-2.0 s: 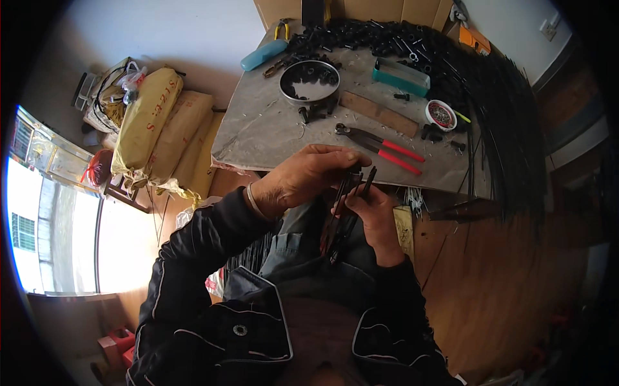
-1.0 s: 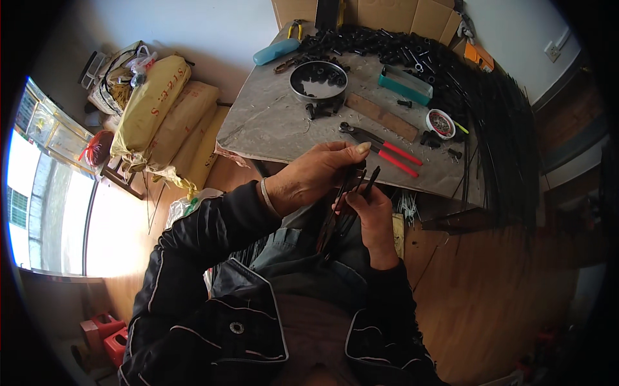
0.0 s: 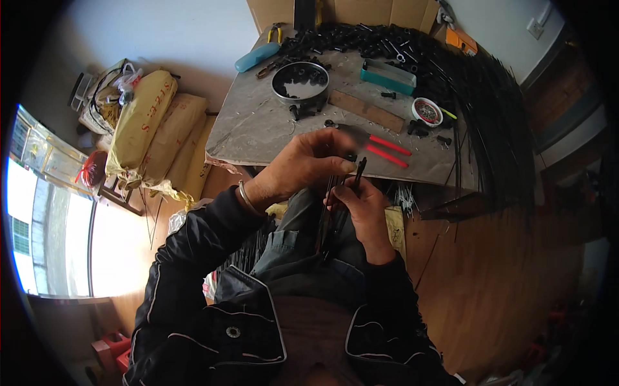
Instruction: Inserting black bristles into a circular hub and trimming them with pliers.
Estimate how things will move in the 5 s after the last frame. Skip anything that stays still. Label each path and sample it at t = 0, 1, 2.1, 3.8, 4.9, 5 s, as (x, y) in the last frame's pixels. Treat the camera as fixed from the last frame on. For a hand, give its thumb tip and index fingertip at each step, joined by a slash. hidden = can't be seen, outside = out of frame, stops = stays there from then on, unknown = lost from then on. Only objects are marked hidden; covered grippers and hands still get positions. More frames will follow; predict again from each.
black rib bundle with hub: (331, 210) (346, 212) (348, 231) (335, 231) (330, 227) (330, 226)
thin metal wire: hidden hidden hidden (345, 207) (333, 190) (331, 189)
left hand: (352, 164)/(355, 154) (359, 170)/(363, 157) (360, 197)/(377, 190) (342, 207)/(345, 196) (318, 178)/(331, 183) (319, 179)/(332, 184)
right hand: (340, 186)/(338, 188) (355, 186)/(351, 184) (348, 211)/(345, 197) (341, 210)/(339, 208) (337, 192)/(341, 191) (335, 191)/(340, 190)

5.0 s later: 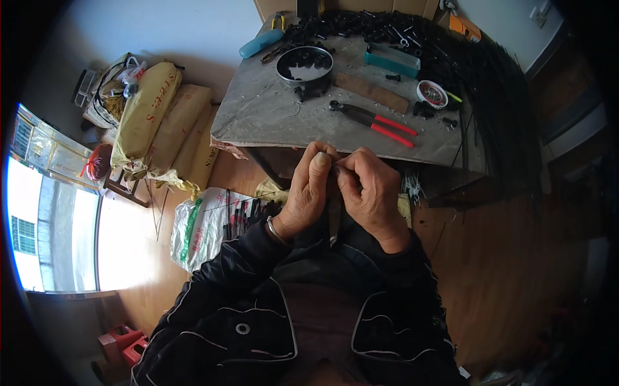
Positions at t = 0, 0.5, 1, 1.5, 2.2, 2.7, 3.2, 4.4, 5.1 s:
black rib bundle with hub: (335, 203) (317, 200) (308, 207) (310, 211) (315, 182) (321, 189) (328, 189) (334, 191) (328, 186)
red-handled cutting pliers: (372, 121) (369, 118) (376, 181) (378, 183) (364, 196) (369, 221) (375, 223) (373, 228) (381, 206)
thin metal wire: (336, 165) (324, 172) (326, 164) (329, 163) (332, 175) (333, 183) hidden hidden hidden
left hand: (323, 153)/(336, 160) (299, 144)/(324, 171) (301, 138)/(328, 162) (307, 138)/(330, 161) (311, 145)/(328, 168) (301, 150)/(334, 179) (323, 161)/(339, 185) (329, 160)/(347, 186) (326, 159)/(337, 179)
right hand: (339, 167)/(345, 166) (373, 123)/(381, 121) (389, 180)/(394, 169) (399, 186)/(390, 171) (376, 213)/(374, 197) (380, 242)/(370, 234) (385, 239)/(382, 236) (371, 258)/(372, 247) (379, 227)/(382, 213)

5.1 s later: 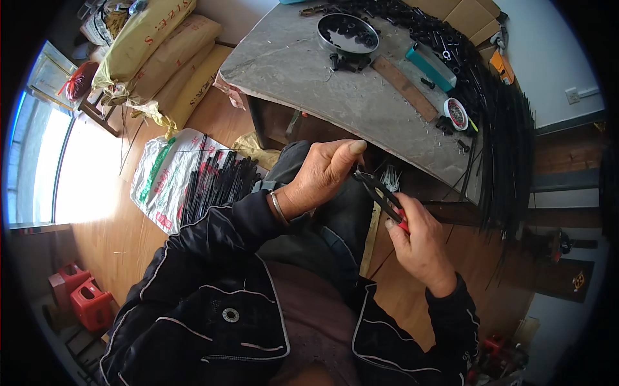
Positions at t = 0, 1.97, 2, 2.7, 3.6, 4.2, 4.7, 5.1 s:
black rib bundle with hub: (350, 172) (331, 174) (331, 176) (337, 177) (314, 166) (290, 168) stops
red-handled cutting pliers: (392, 207) (478, 114) (476, 116) (469, 108) (355, 127) (331, 131) (333, 135) (336, 139)
left hand: (361, 145)/(358, 166) (337, 129)/(356, 154) (341, 135)/(360, 156) (354, 141)/(365, 159) (315, 145)/(330, 122) (279, 133)/(308, 118) (284, 133)/(314, 122) (287, 133)/(319, 122)
right hand: (384, 227)/(390, 214) (466, 109)/(465, 116) (467, 110)/(467, 116) (461, 109)/(463, 113) (337, 123)/(332, 131) (312, 128)/(307, 138) (312, 133)/(306, 143) (312, 136)/(309, 143)

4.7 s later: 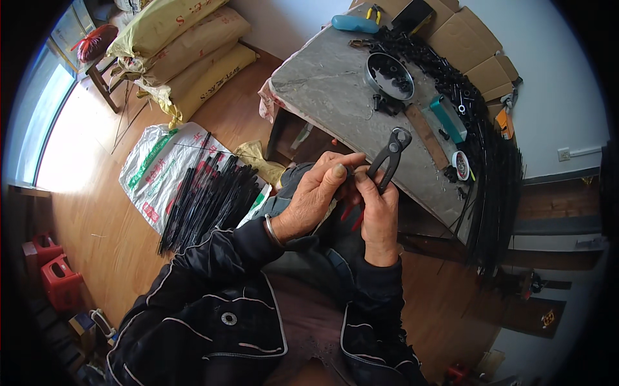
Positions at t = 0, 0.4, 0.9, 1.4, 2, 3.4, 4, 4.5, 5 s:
black rib bundle with hub: (339, 198) (340, 198) (339, 199) (333, 199) (326, 200) (369, 187) (374, 187) (374, 191) (373, 197)
red-handled cutting pliers: (379, 176) (381, 180) (370, 187) (359, 191) (426, 166) (397, 227) (397, 229) (397, 238) (386, 245)
left hand: (340, 166)/(360, 159) (345, 168)/(366, 161) (347, 151)/(363, 169) (349, 145)/(366, 172) (342, 128)/(358, 169) (383, 144)/(387, 177) (386, 149)/(387, 183) (392, 161)/(386, 196) (391, 165)/(387, 200)
right hand: (362, 171)/(352, 178) (362, 173)/(355, 178) (355, 176)/(356, 176) (352, 180)/(360, 179) (421, 167)/(427, 168) (391, 232)/(381, 220) (392, 235)/(380, 225) (390, 239)/(384, 243) (376, 248)/(365, 251)

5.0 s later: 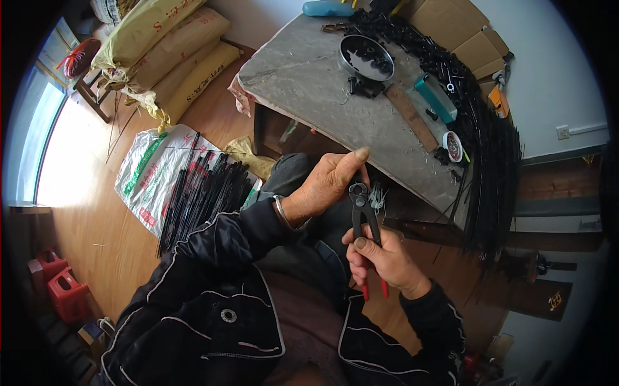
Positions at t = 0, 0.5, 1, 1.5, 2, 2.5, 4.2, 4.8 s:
black rib bundle with hub: (348, 185) (349, 186) (350, 186) (351, 188) (334, 184) (333, 194) (355, 190) (355, 192)
red-handled cutting pliers: (367, 236) (364, 237) (368, 238) (364, 239) (392, 198) (407, 172) (384, 192) (384, 194)
left hand: (363, 149)/(365, 187) (367, 151)/(365, 189) (368, 151)/(366, 190) (371, 155)/(366, 192) (353, 135)/(356, 174) (351, 136)/(357, 172) (362, 159)/(371, 166) (364, 164)/(371, 171)
right hand: (355, 241)/(345, 243) (356, 237)/(343, 239) (362, 238)/(345, 237) (360, 230)/(349, 249) (384, 202)/(381, 200) (404, 176)/(409, 152) (376, 174)/(365, 183) (377, 175)/(369, 185)

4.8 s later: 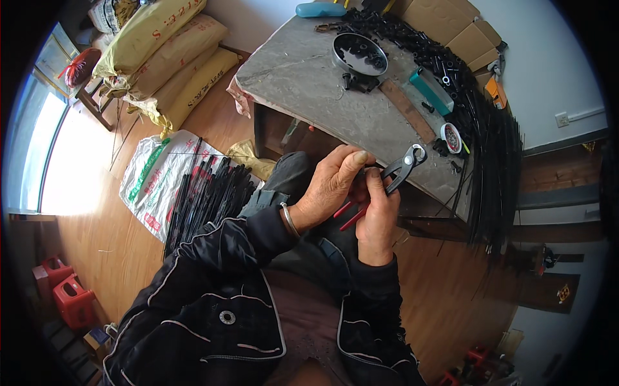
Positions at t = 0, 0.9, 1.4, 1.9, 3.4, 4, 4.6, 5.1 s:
black rib bundle with hub: (354, 183) (349, 191) (344, 176) (357, 191) (205, 94) (234, 184) hidden hidden
red-handled cutting pliers: (383, 184) (380, 190) (386, 212) (380, 239) (406, 141) (412, 138) (403, 150) (403, 150)
left hand: (361, 155)/(370, 163) (355, 149)/(368, 165) (352, 132)/(363, 174) (371, 150)/(369, 188) unknown
right hand: (376, 166)/(368, 176) (363, 174)/(358, 173) (369, 206)/(361, 188) (366, 231)/(356, 234) (395, 139)/(411, 135) (402, 141)/(409, 128) (476, 161)/(488, 164) (487, 157)/(483, 163)

